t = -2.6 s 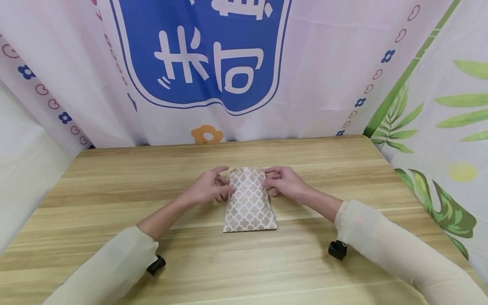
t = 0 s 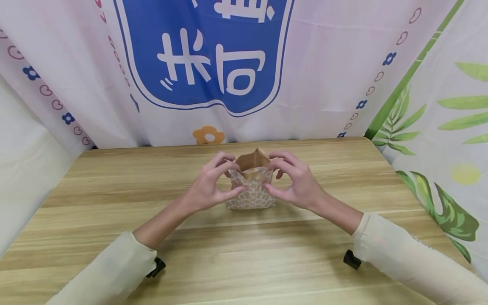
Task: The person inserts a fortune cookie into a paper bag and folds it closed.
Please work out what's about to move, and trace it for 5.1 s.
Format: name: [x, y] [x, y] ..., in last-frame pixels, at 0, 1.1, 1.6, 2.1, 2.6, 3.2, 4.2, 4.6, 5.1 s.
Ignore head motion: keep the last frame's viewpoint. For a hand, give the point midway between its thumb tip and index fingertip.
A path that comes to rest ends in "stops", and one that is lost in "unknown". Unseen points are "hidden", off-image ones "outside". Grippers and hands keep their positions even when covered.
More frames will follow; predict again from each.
beige and white patterned paper bag: [251, 181] [250, 184] [251, 189] [252, 189] [253, 192] [252, 194] [252, 198] stops
left hand: [236, 180] [242, 168] [242, 166] [242, 164] [242, 165] [241, 167] [238, 170] [237, 170] [235, 174]
right hand: [260, 177] [253, 166] [254, 164] [255, 164] [257, 163] [259, 166] [261, 167] [261, 168] [265, 172]

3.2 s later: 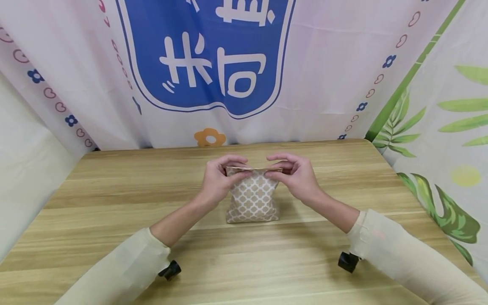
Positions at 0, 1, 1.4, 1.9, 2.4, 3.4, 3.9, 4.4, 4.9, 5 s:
left hand: [242, 168] [239, 171] [238, 171] [236, 176] [236, 178] [239, 175] [253, 173] [260, 173] stops
right hand: [260, 167] [262, 169] [262, 170] [266, 173] stops

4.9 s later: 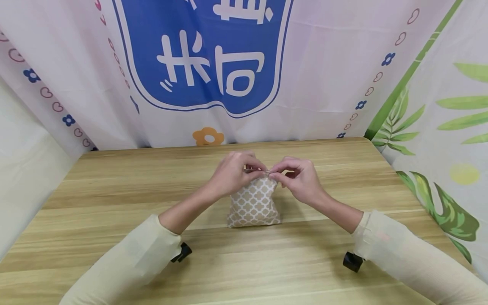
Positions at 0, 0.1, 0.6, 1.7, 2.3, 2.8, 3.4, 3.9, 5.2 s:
beige and white patterned paper bag: [253, 199] [253, 199] [255, 207] [262, 207] [260, 206] [259, 206] [258, 207] [261, 209] [262, 210]
left hand: [259, 172] [259, 173] [250, 179] [232, 180] [240, 177] [262, 177] [263, 178] [252, 181] [238, 182]

